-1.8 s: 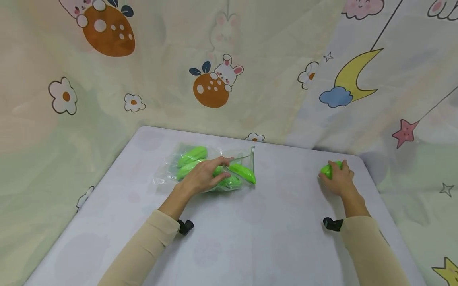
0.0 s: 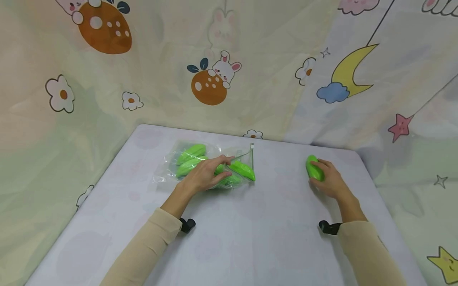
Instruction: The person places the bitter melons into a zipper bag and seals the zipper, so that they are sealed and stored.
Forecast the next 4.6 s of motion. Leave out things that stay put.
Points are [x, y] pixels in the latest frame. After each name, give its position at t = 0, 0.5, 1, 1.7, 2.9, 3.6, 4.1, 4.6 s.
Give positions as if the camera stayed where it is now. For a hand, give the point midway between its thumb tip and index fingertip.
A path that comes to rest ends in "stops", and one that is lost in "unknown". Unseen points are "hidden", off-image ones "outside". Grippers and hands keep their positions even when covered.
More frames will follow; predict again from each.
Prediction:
green bitter melon: [314, 168] [306, 167] [293, 164] [281, 164] [265, 170] [256, 168] [249, 170] [245, 171]
right hand: [314, 171] [307, 169] [295, 168] [283, 169] [269, 175] [262, 174] [256, 174] [252, 175]

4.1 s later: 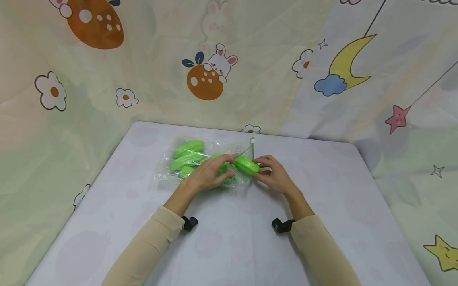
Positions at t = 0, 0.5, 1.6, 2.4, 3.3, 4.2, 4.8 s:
green bitter melon: [247, 165] [244, 167] [244, 171] [244, 171] [244, 171] [232, 162] [235, 161]
clear zipper bag of bitter melons: [205, 163] [206, 163] [207, 165] [210, 165] [210, 175] [215, 185] [220, 188]
left hand: [236, 171] [238, 171] [241, 171] [249, 148] [244, 154] [215, 135] [210, 135]
right hand: [254, 170] [250, 171] [256, 185] [250, 200] [256, 211] [273, 187] [284, 175]

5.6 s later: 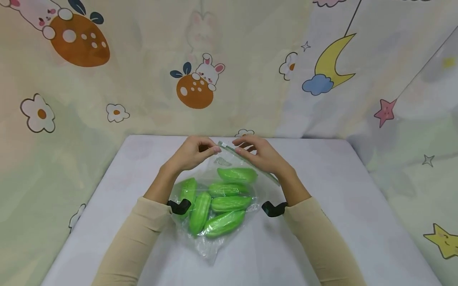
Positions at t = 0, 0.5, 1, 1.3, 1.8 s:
green bitter melon: [237, 175] [235, 176] [232, 176] [220, 170] [217, 167]
clear zipper bag of bitter melons: [220, 201] [218, 202] [216, 202] [208, 198] [206, 195]
left hand: [220, 152] [219, 153] [212, 151] [193, 146] [191, 139]
right hand: [236, 148] [226, 150] [226, 153] [244, 161] [265, 168]

